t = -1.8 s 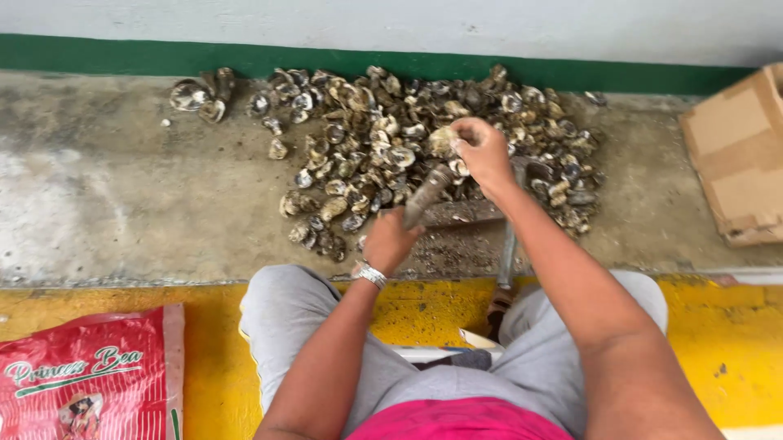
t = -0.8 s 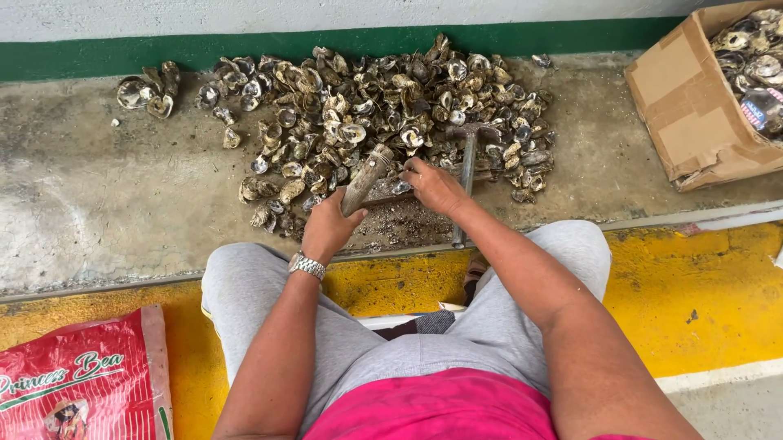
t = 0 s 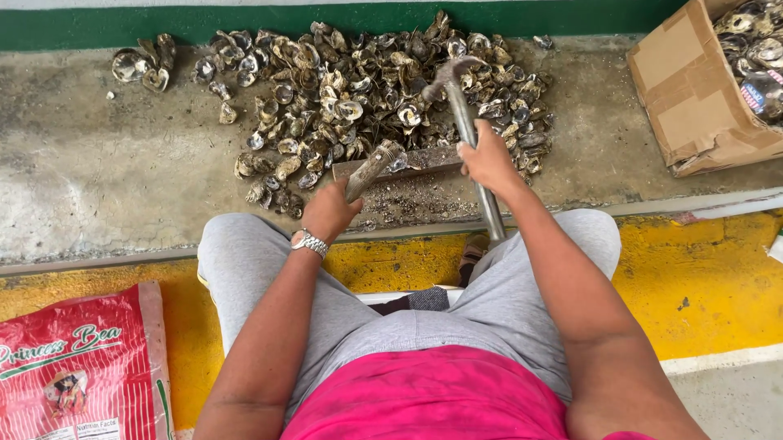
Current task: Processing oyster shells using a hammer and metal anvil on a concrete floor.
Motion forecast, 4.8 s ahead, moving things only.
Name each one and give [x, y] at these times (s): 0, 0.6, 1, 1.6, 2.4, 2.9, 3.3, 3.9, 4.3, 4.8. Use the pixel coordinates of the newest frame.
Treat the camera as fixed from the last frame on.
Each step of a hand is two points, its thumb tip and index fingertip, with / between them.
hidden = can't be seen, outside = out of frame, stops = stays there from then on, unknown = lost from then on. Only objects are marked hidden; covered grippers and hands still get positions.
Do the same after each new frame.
metal claw hammer: [466, 132] [413, 163] [412, 160] [469, 152] [465, 147] stops
wooden-handled punch tool: [365, 176] [366, 175] [366, 176] [369, 177] [378, 171] [354, 147] [357, 145] [371, 159] [374, 174] [365, 167]
oyster shell: [396, 163] [396, 163] [396, 163] [396, 163] [416, 164] [417, 163] [543, 93] hidden hidden hidden
left hand: [362, 205]/[347, 190] [364, 204]/[350, 192] [364, 201]/[350, 192] [360, 204]/[350, 190] [366, 200]/[358, 183] [352, 179]/[344, 161] [355, 176]/[342, 158] [367, 188]/[357, 176] [375, 196]/[361, 179] [374, 190]/[364, 189]
right hand: [461, 149]/[469, 129] [439, 207]/[428, 167] [433, 207]/[431, 169] [466, 142]/[461, 144] [421, 158]/[422, 152] [422, 163]/[422, 160] [543, 87]/[537, 81] [434, 124]/[425, 116] [347, 109]/[341, 101] [305, 121]/[309, 125]

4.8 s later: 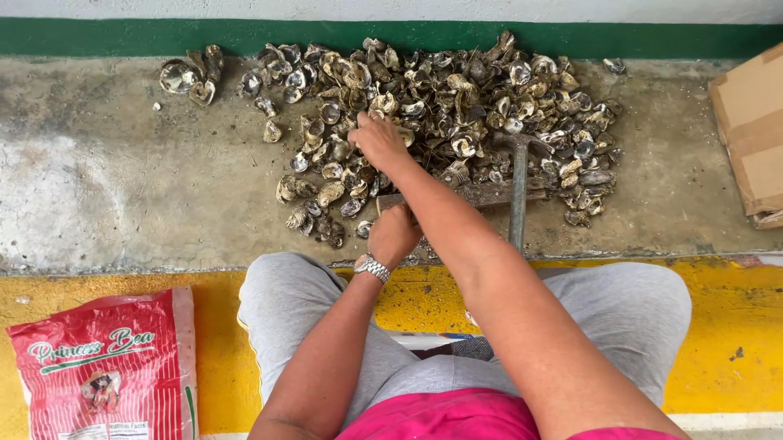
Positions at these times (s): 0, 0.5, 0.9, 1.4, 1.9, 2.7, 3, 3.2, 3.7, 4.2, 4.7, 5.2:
metal claw hammer: [519, 180] [519, 180] [519, 180] [519, 180] [519, 180] [519, 180] [519, 180] [519, 180] [519, 180] [515, 180] [503, 222] [507, 224]
wooden-handled punch tool: [417, 198] [408, 190] [405, 183] [397, 179] [400, 165] [399, 166] [408, 169] [405, 171] [423, 189] [419, 201] stops
oyster shell: hidden [447, 174] [452, 191] [441, 191] [427, 194] [428, 194] [461, 198] [459, 196] [457, 189] [453, 195] stops
left hand: [425, 221]/[414, 218] [412, 215]/[402, 204] [406, 213]/[392, 206] [399, 211]/[383, 201] [419, 201]/[400, 190] [418, 203]/[404, 190] [417, 207]/[401, 197] [409, 207]/[390, 192] [403, 220]/[400, 207] [394, 231]/[395, 207] [391, 223]/[388, 215] [391, 222]/[389, 213]
right hand: [357, 144]/[360, 148] [457, 163]/[449, 164] [450, 193]/[444, 176] [448, 197]/[432, 178] [425, 184]/[430, 179] [426, 198]/[428, 189] [466, 193]/[452, 184] [465, 187]/[449, 177] [460, 179]/[455, 158] [507, 178]/[515, 174] [509, 262]/[512, 205] [497, 265]/[505, 217]

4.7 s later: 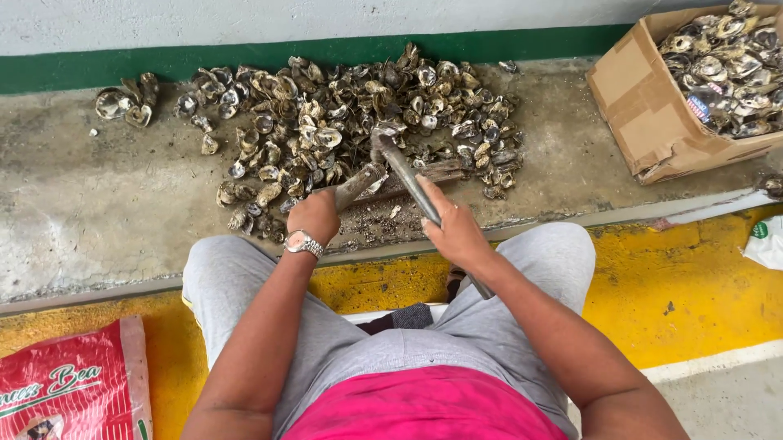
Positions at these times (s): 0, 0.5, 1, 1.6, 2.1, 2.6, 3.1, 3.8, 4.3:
metal claw hammer: [412, 183] [407, 178] [409, 169] [439, 156] [447, 145] stops
wooden-handled punch tool: [351, 188] [354, 187] [355, 183] [357, 185] [353, 183] [360, 180] [333, 164] [363, 189] [357, 195]
oyster shell: [376, 183] [376, 183] [376, 183] [376, 183] [376, 183] [397, 166] [500, 73] hidden hidden
left hand: [330, 211]/[327, 205] [329, 210]/[328, 203] [330, 212]/[329, 206] [337, 214]/[333, 192] [340, 216]/[334, 187] [341, 208]/[340, 178] [329, 195]/[317, 171] [347, 215]/[343, 190] [355, 218]/[347, 208]
right hand: [431, 227]/[427, 175] [422, 231]/[420, 185] [417, 215]/[421, 167] [436, 167]/[441, 165] [408, 158]/[406, 151] [398, 162]/[401, 156] [513, 88]/[517, 76] [423, 131]/[416, 127] [320, 143]/[296, 143]

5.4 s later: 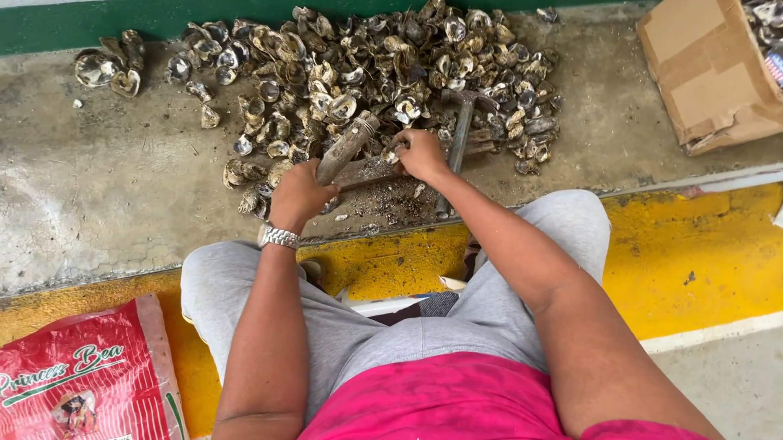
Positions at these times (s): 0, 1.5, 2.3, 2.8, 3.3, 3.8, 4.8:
metal claw hammer: [460, 137] [418, 154] [398, 169] [454, 148] [448, 131] stops
wooden-handled punch tool: [341, 153] [354, 167] [351, 171] [357, 175] [357, 163] [349, 144] [361, 157]
oyster shell: [391, 154] [382, 161] [385, 164] [387, 165] [391, 152] [410, 155] hidden
left hand: [338, 190]/[327, 179] [334, 203]/[327, 186] [336, 196]/[329, 184] [325, 195]/[334, 173] [330, 193]/[332, 164] [348, 186]/[344, 165] [346, 185]/[340, 157]
right hand: [398, 150]/[393, 142] [436, 201]/[435, 154] [431, 209]/[418, 174] [453, 132]/[448, 134] [434, 136]/[452, 108] [410, 154]/[406, 146] [444, 110]/[437, 101]

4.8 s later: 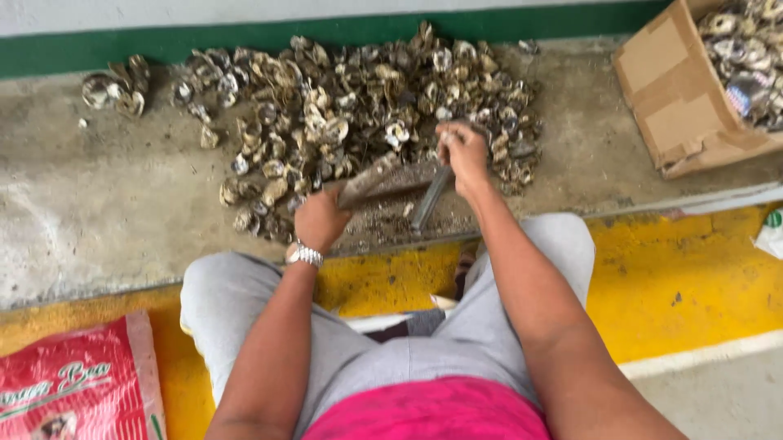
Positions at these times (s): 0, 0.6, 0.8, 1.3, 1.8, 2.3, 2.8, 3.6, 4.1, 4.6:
metal claw hammer: [442, 177] [442, 177] [442, 177] [442, 177] [442, 177] [442, 177] [442, 177] [436, 184] [454, 159] [399, 193]
wooden-handled punch tool: [365, 182] [372, 185] [371, 182] [362, 188] [352, 198] [367, 186] [344, 183] [354, 196] stops
oyster shell: hidden hidden hidden hidden hidden [371, 122] [406, 182] [380, 189] stops
left hand: [350, 209]/[344, 182] [356, 217]/[347, 202] [362, 219]/[347, 210] [371, 217]/[345, 213] [366, 211]/[347, 204] [368, 217]/[348, 204] [346, 216]/[323, 200] [349, 227]/[333, 215] [346, 225]/[331, 213] [344, 220]/[333, 209]
right hand: [444, 139]/[437, 131] [413, 167]/[407, 159] [409, 159]/[402, 154] [354, 134]/[350, 132] [304, 126]/[288, 108] [382, 134]/[376, 116] [409, 173]/[412, 172] [421, 172]/[426, 155] [447, 174]/[457, 149] [436, 232]/[413, 196]

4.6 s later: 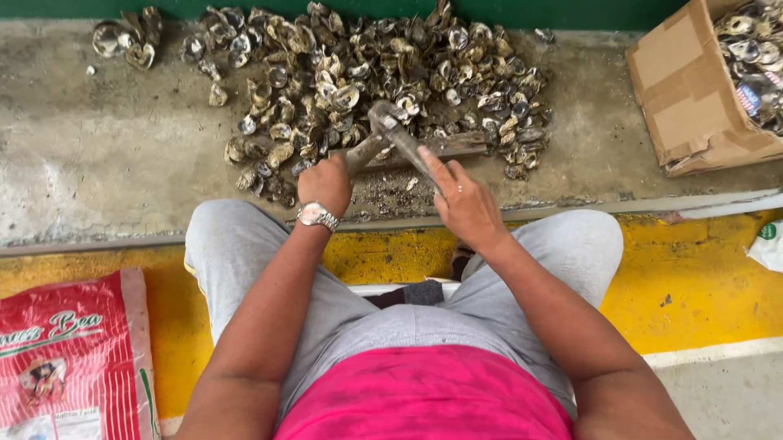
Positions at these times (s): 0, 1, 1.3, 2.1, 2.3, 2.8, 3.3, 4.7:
metal claw hammer: [409, 148] [414, 141] [437, 111] [466, 123] [474, 103] stops
wooden-handled punch tool: [362, 153] [363, 154] [367, 151] [360, 145] [375, 152] [389, 148] stops
oyster shell: [384, 152] [384, 152] [384, 152] [395, 124] [410, 135] [425, 135] [431, 132] [447, 124]
left hand: [348, 179]/[337, 168] [345, 177]/[335, 172] [343, 177]/[333, 174] [348, 176]/[339, 151] [356, 181]/[348, 159] [370, 181]/[362, 158] [379, 178]/[370, 156] [392, 183]/[399, 176]
right hand: [441, 196]/[422, 155] [438, 184]/[434, 145] [442, 174]/[448, 131] [460, 141]/[465, 140] [439, 127]/[444, 112] [434, 140]/[433, 124] [433, 130]/[438, 122] [442, 125]/[438, 115]

